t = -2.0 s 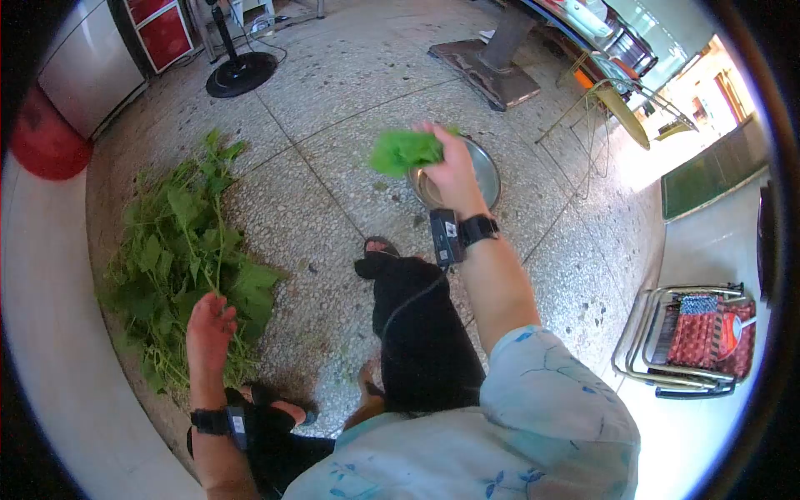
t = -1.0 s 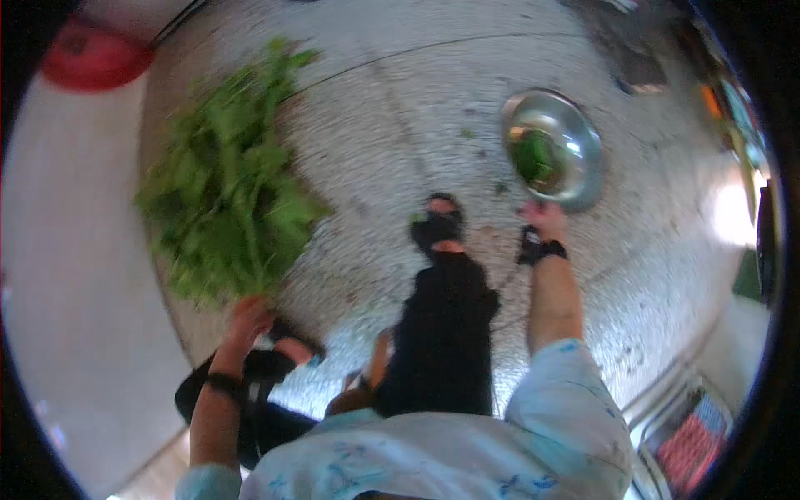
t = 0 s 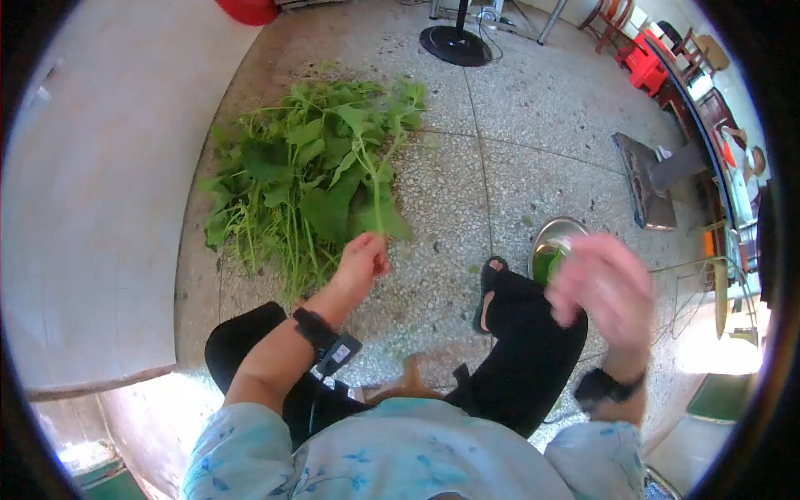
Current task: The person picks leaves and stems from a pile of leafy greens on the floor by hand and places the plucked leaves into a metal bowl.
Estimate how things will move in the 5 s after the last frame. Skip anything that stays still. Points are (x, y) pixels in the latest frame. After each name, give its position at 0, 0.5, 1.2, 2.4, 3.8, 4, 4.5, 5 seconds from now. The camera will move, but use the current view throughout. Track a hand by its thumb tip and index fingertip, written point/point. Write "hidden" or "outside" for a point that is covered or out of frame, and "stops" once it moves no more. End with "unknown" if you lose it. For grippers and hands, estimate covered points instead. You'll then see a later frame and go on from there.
long leafy vine: (372, 175) (405, 223) (425, 214) (382, 249) (421, 196) (426, 151) (446, 171) (382, 212)
green leaf with stalk: hidden hidden hidden hidden (355, 175) (294, 230) (245, 205) (193, 261)
left hand: (378, 238)/(383, 241) (400, 334)/(390, 307) (397, 311)/(406, 307) (304, 204)/(309, 213) (386, 206)/(399, 207) (366, 196)/(381, 195) (266, 198)/(280, 193) (226, 248)/(238, 244)
right hand: (592, 266)/(569, 242) (394, 245)/(387, 248) (425, 217)/(410, 224) (410, 267)/(415, 274) (417, 218)/(412, 217) (416, 199)/(418, 193) (380, 187)/(380, 177) (333, 269)/(333, 275)

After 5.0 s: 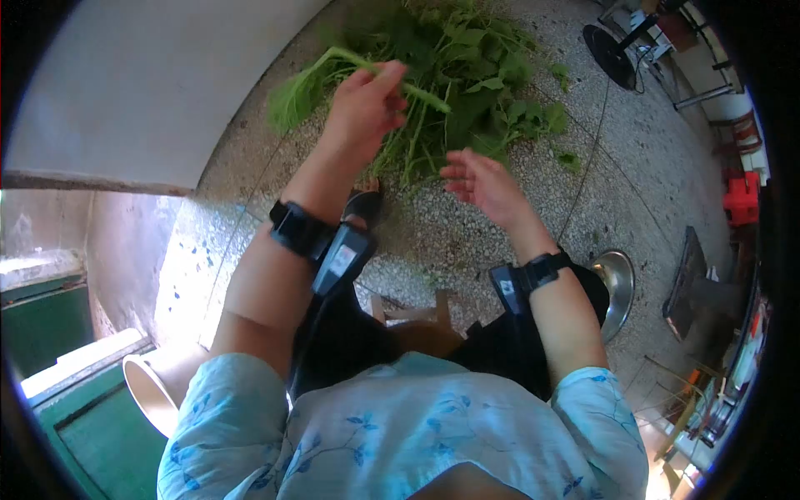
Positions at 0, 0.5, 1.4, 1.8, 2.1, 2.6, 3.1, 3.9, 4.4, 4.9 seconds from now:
green leaf with stalk: (340, 60) (489, 124) (589, 143) (526, 214) (404, 252) (380, 220) (363, 184) (515, 207) (513, 233) (478, 152)
left hand: (397, 68)/(405, 75) (473, 236)/(469, 229) (423, 353)/(421, 355) (435, 299)/(437, 294) (449, 271)/(468, 246) (456, 252)/(459, 248) (448, 203)/(466, 188) (494, 210)/(514, 198) (500, 165)/(512, 172) (383, 88)/(406, 90)
right hand: (466, 160)/(455, 168) (548, 177)/(540, 173) (605, 215)/(595, 206) (544, 258)/(534, 254) (476, 264)/(468, 265) (511, 244)/(504, 241) (517, 206)/(505, 205) (535, 215)/(527, 218) (526, 206)/(520, 210) (588, 228)/(578, 215)

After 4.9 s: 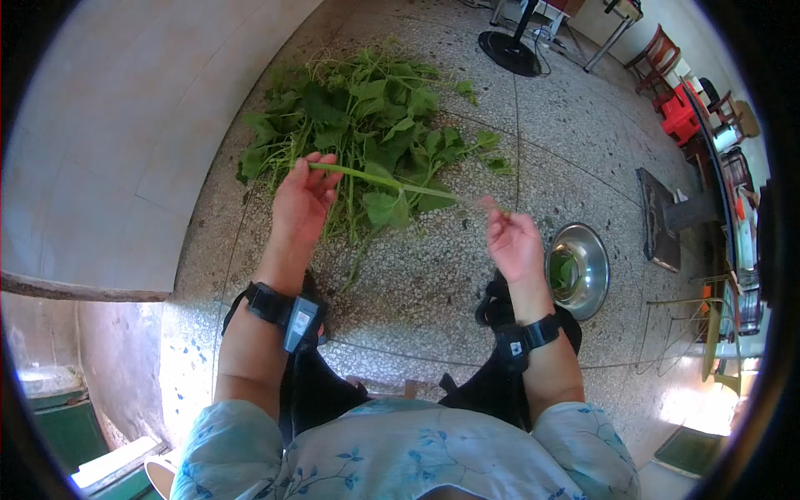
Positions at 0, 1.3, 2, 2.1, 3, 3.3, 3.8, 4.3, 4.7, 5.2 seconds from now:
green leaf with stalk: (390, 187) (408, 221) (429, 242) (421, 236) (352, 190) (341, 206) (319, 190) (385, 263) (396, 276) (405, 276)
left hand: (300, 162)/(319, 157) (393, 229)/(389, 221) (415, 246)/(416, 235) (414, 245)/(416, 233) (257, 149)/(272, 145) (211, 161)/(224, 155) (279, 155)/(279, 148) (390, 204)/(382, 190) (392, 238)/(400, 226) (399, 241)/(403, 233)
right hand: (514, 212)/(501, 205) (434, 218)/(437, 216) (439, 227)/(429, 222) (435, 223)/(428, 218) (452, 224)/(450, 229) (476, 236)/(475, 240) (454, 258)/(454, 250) (409, 223)/(401, 214) (413, 230)/(402, 235) (417, 233)/(415, 243)

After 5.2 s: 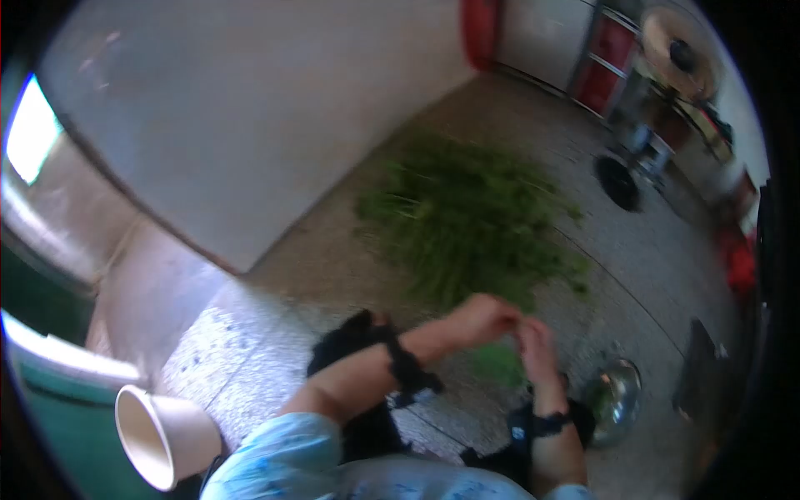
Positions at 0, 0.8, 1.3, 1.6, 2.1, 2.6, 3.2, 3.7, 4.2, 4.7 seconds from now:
green leaf with stalk: (500, 356) (510, 350) (514, 362) (511, 349) (513, 344) (526, 377) (512, 364) (517, 376) (522, 381) (478, 369)
left hand: (508, 327)/(513, 322) (502, 312)/(502, 305) (505, 334)/(506, 326) (519, 330)/(519, 324) (515, 351)/(518, 341) (523, 370)/(521, 368) (509, 311)/(505, 310) (506, 333)/(511, 325) (512, 328)/(512, 325) (475, 307)/(475, 305)
right hand: (522, 326)/(517, 333) (523, 323)/(518, 324) (518, 335)/(514, 334) (529, 333)/(526, 336) (550, 316)/(544, 318) (558, 318)/(549, 313) (521, 333)/(520, 330) (519, 337)/(518, 337) (521, 336)/(520, 337) (483, 331)/(482, 332)

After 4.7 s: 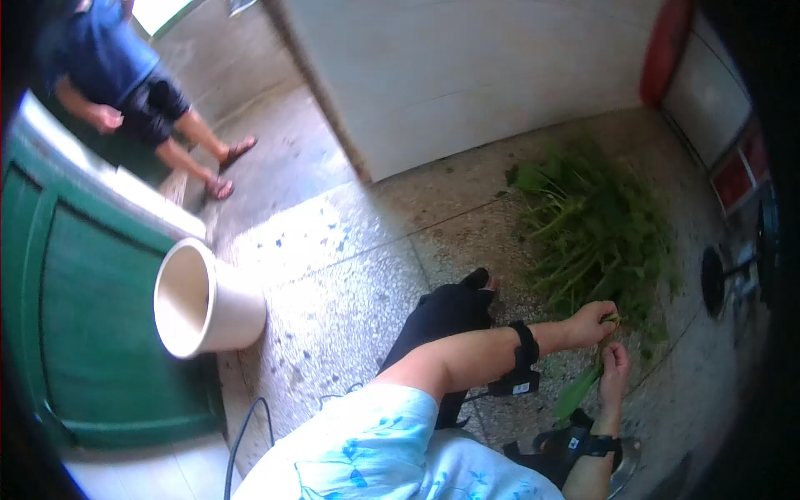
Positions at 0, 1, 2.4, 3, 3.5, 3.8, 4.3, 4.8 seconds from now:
green leaf with stalk: (582, 381) (551, 382) (530, 364) (546, 389) (557, 397) (587, 380) (610, 369) (645, 343)
left hand: (613, 324)/(613, 323) (561, 375)/(566, 358) (554, 346)/(557, 336) (564, 365)/(563, 351) (573, 378)/(576, 369) (592, 358)/(586, 359) (613, 367)/(607, 368) (645, 326)/(644, 324)
right hand: (603, 350)/(600, 350) (579, 370)/(579, 370) (576, 385)/(579, 380) (573, 375)/(578, 365) (594, 378)/(587, 383) (620, 388)/(622, 387) (614, 372)/(622, 364) (650, 352)/(658, 346)

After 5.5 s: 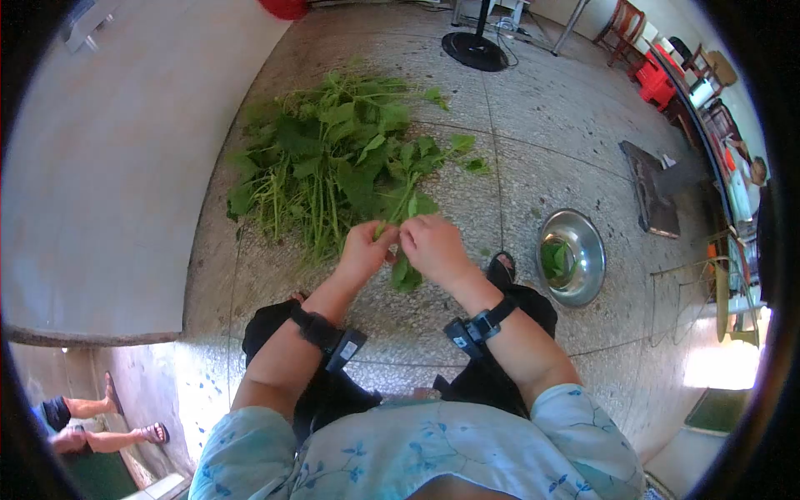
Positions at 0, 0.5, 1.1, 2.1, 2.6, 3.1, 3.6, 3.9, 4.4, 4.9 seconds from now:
green leaf with stalk: (405, 260) (405, 277) (396, 275) (402, 265) (391, 237) (374, 233) (404, 235) (411, 228) (402, 233) (385, 239)
left hand: (395, 229)/(397, 235) (396, 242)/(398, 248) (389, 242)/(388, 247) (378, 231)/(380, 235) (356, 221)/(358, 222) (346, 220)/(349, 221) (392, 249)/(392, 243) (392, 252)/(393, 246) (392, 251)/(391, 244) (387, 251)/(382, 248)
right hand: (406, 236)/(411, 234) (402, 247)/(410, 245) (396, 247)/(403, 245) (404, 241)/(409, 237) (433, 224)/(438, 219) (458, 218)/(458, 216) (402, 246)/(402, 244) (400, 246)/(399, 247) (400, 245)/(398, 248) (395, 252)/(394, 256)

